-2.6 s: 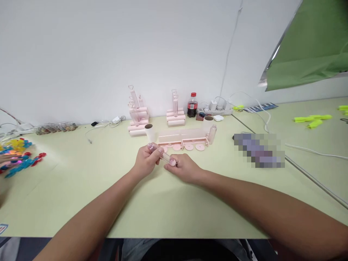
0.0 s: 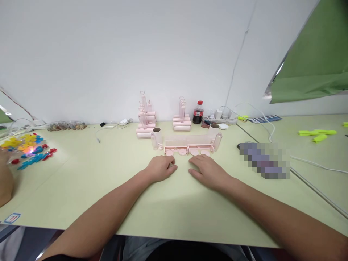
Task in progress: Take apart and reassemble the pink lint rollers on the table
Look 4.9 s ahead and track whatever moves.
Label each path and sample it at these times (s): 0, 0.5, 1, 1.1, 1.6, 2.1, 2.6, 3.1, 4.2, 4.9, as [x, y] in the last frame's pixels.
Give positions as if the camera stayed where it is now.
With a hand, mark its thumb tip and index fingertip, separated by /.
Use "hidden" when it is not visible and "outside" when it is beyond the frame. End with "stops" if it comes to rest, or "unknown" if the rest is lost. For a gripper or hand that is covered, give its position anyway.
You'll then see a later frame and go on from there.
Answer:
translucent roller cover: [182, 128] [182, 128] [182, 128] [182, 128] [179, 129] [174, 130] [182, 157] [184, 161] [182, 154] [180, 152]
white lint roll: hidden hidden hidden hidden hidden [174, 130] [181, 157] [206, 140] [201, 144] [177, 159]
pink roller frame: hidden hidden hidden hidden hidden [181, 127] [190, 154] [218, 137] [209, 141] [186, 159]
clear pink roller handle: [183, 113] [183, 113] [183, 113] [183, 113] [183, 113] [200, 110] [214, 150] [247, 142] [238, 141] [204, 160]
pink handle cap with loop: hidden hidden hidden hidden hidden [212, 101] [230, 147] [265, 141] [256, 140] [217, 161]
left hand: [176, 166]/[173, 167] [176, 166]/[173, 165] [177, 166]/[175, 165] [176, 166]/[175, 165] [177, 167]/[175, 165] [179, 155]/[175, 149] [187, 167]/[184, 149] [179, 169]/[183, 153] [178, 160]/[180, 149] [180, 168]/[180, 150]
right hand: [190, 169]/[189, 166] [193, 167]/[190, 162] [188, 137]/[185, 128] [184, 130]/[183, 119] [179, 126]/[178, 118] [186, 129]/[187, 112] [191, 167]/[189, 146] [213, 146]/[220, 128] [207, 147]/[211, 132] [188, 176]/[192, 146]

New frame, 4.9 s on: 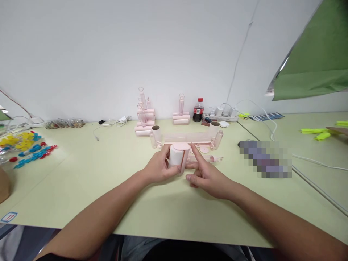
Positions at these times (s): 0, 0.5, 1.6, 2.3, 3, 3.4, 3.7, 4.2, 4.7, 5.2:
white lint roll: [176, 157] [182, 174] [182, 167] [168, 152] [176, 152] [177, 154] [178, 154] [180, 154] [181, 153] [193, 164]
pink roller frame: [185, 157] [193, 174] [203, 171] [211, 171] [210, 176] [209, 181] stops
round pink end cap: hidden hidden [179, 160] [171, 146] [161, 144] [162, 149] [164, 147] [165, 149] [165, 152] [173, 160]
clear pink roller handle: [203, 159] hidden hidden hidden [236, 172] stops
pink handle cap with loop: [216, 159] hidden hidden hidden [247, 174] stops
left hand: [179, 166]/[179, 149] [187, 184]/[191, 170] [191, 178]/[188, 170] [176, 161]/[172, 150] [176, 154]/[165, 140] [178, 158]/[163, 145] [178, 158]/[164, 146] [175, 153]/[166, 144] [177, 155]/[164, 148] [187, 167]/[171, 155]
right hand: [187, 175]/[191, 144] [190, 179]/[184, 170] [198, 169]/[194, 165] [205, 150]/[202, 150] [191, 164]/[183, 152] [193, 161]/[185, 155] [192, 164]/[188, 157] [195, 162]/[190, 154] [201, 154]/[194, 147] [191, 162]/[186, 160]

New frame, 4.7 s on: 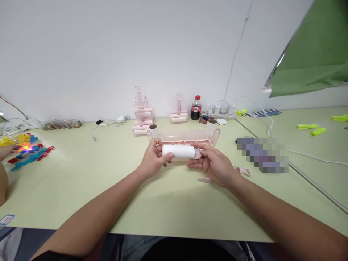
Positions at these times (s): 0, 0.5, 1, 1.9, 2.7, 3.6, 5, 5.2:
white lint roll: [179, 152] [190, 162] [193, 158] [196, 157] [203, 147] [175, 154] [151, 145] [151, 145]
pink roller frame: [205, 179] [205, 179] [205, 179] [205, 179] [205, 179] [205, 179] [199, 164] [193, 168]
round pink end cap: [163, 151] [170, 158] [171, 155] [179, 166] [174, 172] [181, 172] stops
round pink end cap: [197, 154] hidden hidden hidden hidden [169, 174] stops
left hand: [175, 153]/[162, 147] [184, 165]/[169, 154] [175, 153]/[172, 151] [179, 163]/[172, 167] [174, 168]/[168, 172] [164, 150]/[165, 141] [185, 183]/[187, 174] [184, 171]/[185, 174]
right hand: [199, 152]/[191, 145] [189, 160]/[184, 158] [192, 156]/[186, 153] [193, 156]/[184, 151] [202, 147]/[194, 143] [191, 161]/[187, 158] [205, 173]/[204, 170] [198, 178]/[194, 171]

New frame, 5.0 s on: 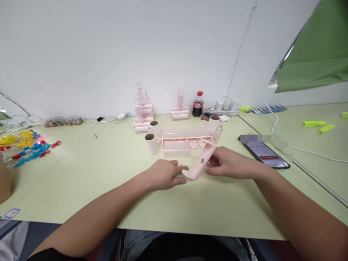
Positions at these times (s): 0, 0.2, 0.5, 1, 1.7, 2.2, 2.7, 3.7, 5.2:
pink roller frame: [200, 162] [194, 165] [185, 175] [174, 146] [184, 162] [185, 163] [185, 161] [178, 161] [178, 161]
clear pink roller handle: hidden hidden hidden [191, 182] [171, 205] [171, 201] [172, 191] [202, 163] [158, 149]
pink handle cap with loop: hidden hidden hidden hidden hidden hidden hidden [179, 168] [150, 156]
left hand: [186, 180]/[188, 171] [185, 168]/[186, 171] [192, 172]/[192, 170] [173, 150]/[171, 150] [179, 159]/[175, 162] [181, 161]/[177, 162] [178, 157]/[177, 161] [187, 178]/[179, 178] [155, 162]/[144, 162]
right hand: [206, 171]/[206, 167] [200, 175]/[195, 168] [187, 185]/[187, 180] [188, 192]/[196, 190] [173, 213]/[174, 202] [173, 209]/[174, 198] [174, 196]/[175, 190] [202, 159]/[193, 161] [175, 148]/[175, 145]

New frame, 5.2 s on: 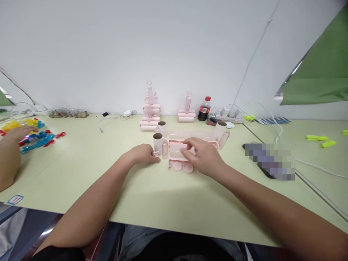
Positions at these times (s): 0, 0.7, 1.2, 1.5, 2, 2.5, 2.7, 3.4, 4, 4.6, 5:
black smartphone: [269, 161] [269, 161] [269, 161] [269, 161] [261, 156] [276, 127] [282, 125] [280, 126] [268, 132] [256, 153] [260, 155]
right hand: [183, 148]/[182, 146] [265, 152]/[254, 140] [275, 144]/[273, 140] [265, 150]/[270, 148] [253, 163]/[264, 146] [257, 144]/[286, 124] [258, 145]/[293, 123] [260, 144]/[292, 123] [257, 147]/[275, 130] [251, 161]/[262, 147] [268, 161]/[268, 149]

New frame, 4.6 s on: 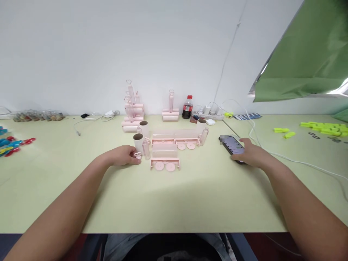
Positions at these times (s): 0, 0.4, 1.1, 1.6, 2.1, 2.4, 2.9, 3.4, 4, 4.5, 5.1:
right hand: [230, 156]/[239, 141] [243, 154]/[243, 143] [238, 151]/[241, 141] [238, 152]/[241, 141] [237, 152]/[242, 139] [239, 151]/[243, 139] [239, 154]/[241, 139] [236, 147]/[244, 136] [234, 147]/[243, 136] [239, 148]/[243, 139] [229, 150]/[241, 138]

